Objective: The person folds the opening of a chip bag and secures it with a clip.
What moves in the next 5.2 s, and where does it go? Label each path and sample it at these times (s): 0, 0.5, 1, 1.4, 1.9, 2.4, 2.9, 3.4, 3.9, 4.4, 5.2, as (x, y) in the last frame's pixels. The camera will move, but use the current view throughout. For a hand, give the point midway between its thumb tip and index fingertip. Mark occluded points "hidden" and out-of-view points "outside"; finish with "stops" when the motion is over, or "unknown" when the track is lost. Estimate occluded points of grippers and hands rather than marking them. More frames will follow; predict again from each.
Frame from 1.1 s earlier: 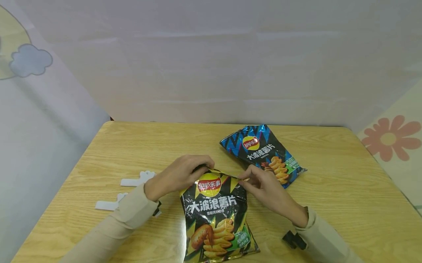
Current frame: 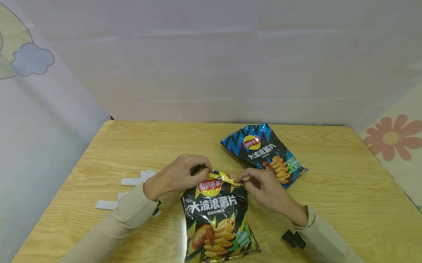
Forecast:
yellow and black chip bag: (216, 214) (216, 214) (216, 214) (216, 214) (217, 214) (219, 215) (221, 217) (221, 218) (221, 220) (222, 221) (223, 224)
left hand: (214, 173) (217, 171) (218, 173) (218, 172) (217, 173) (218, 172) (218, 175) (218, 175) (217, 177) (219, 179) (219, 181)
right hand: (244, 183) (239, 181) (239, 182) (239, 181) (238, 180) (239, 180) (240, 180) (235, 179) (230, 181) (226, 182) (224, 184)

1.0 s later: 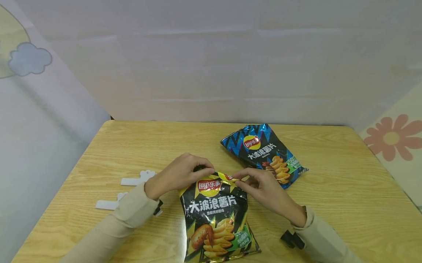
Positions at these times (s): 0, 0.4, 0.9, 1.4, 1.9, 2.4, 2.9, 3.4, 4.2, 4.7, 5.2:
yellow and black chip bag: (216, 214) (216, 214) (217, 214) (219, 215) (221, 217) (220, 218) (221, 220) (222, 221) (222, 224) stops
left hand: (218, 173) (218, 172) (217, 173) (218, 172) (218, 175) (217, 175) (217, 177) (219, 179) (218, 181) (206, 178) (194, 176)
right hand: (239, 182) (239, 181) (238, 180) (239, 180) (240, 180) (235, 179) (229, 181) (225, 182) (224, 184) stops

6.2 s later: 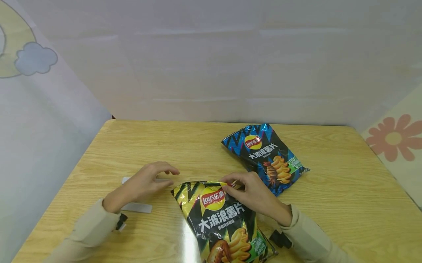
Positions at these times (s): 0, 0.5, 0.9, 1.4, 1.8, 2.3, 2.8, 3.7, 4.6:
white bag clip: (158, 180) (158, 180) (158, 180) (158, 180) (150, 179) (152, 179) (154, 177) (159, 173) (170, 166)
left hand: (179, 179) (169, 177) (163, 176) (158, 175) (158, 175) (157, 173) (159, 173) (164, 168) (175, 163)

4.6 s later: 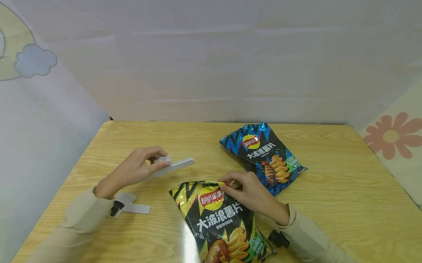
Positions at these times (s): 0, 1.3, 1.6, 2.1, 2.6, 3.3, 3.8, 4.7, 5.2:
white bag clip: (167, 166) (187, 173) (189, 176) (192, 180) (190, 179) (189, 179) (187, 179) (186, 180) (191, 183)
left hand: (173, 163) (192, 171) (194, 174) (198, 177) (198, 176) (197, 176) (195, 175) (192, 178) (198, 180)
right hand: (223, 186) (222, 186) (222, 186) (223, 186) (222, 185) (229, 187) (236, 187) (238, 187) (233, 187)

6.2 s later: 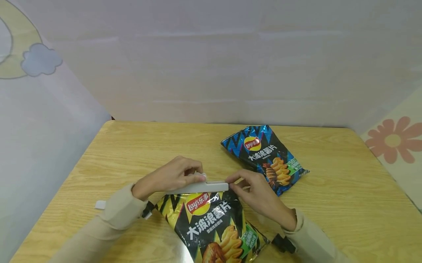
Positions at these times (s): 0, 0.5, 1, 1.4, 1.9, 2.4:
yellow and black chip bag: (212, 226) (211, 226) (211, 226) (211, 226) (209, 220) (200, 203)
white bag clip: (198, 186) (200, 186) (199, 186) (199, 185) (199, 181) (189, 168)
left hand: (208, 182) (209, 183) (209, 185) (201, 188) (199, 184) (189, 170)
right hand: (232, 185) (231, 183) (229, 186) (229, 186) (232, 182) (250, 170)

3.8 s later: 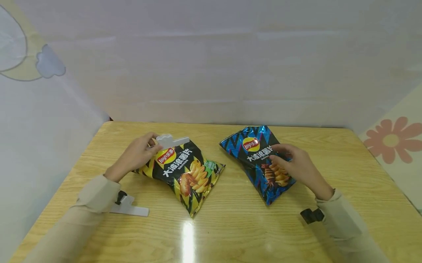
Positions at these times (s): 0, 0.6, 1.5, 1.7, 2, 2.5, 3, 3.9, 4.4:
yellow and black chip bag: (181, 170) (173, 158) stops
white bag clip: (166, 142) (158, 135) (158, 137) stops
blue and black chip bag: (262, 160) (262, 160) (263, 160) (263, 160) (263, 160) (261, 164) (258, 167) stops
left hand: (165, 143) (155, 134) (153, 133) (154, 133) (153, 133) (153, 135) (160, 138) (184, 143) (195, 145)

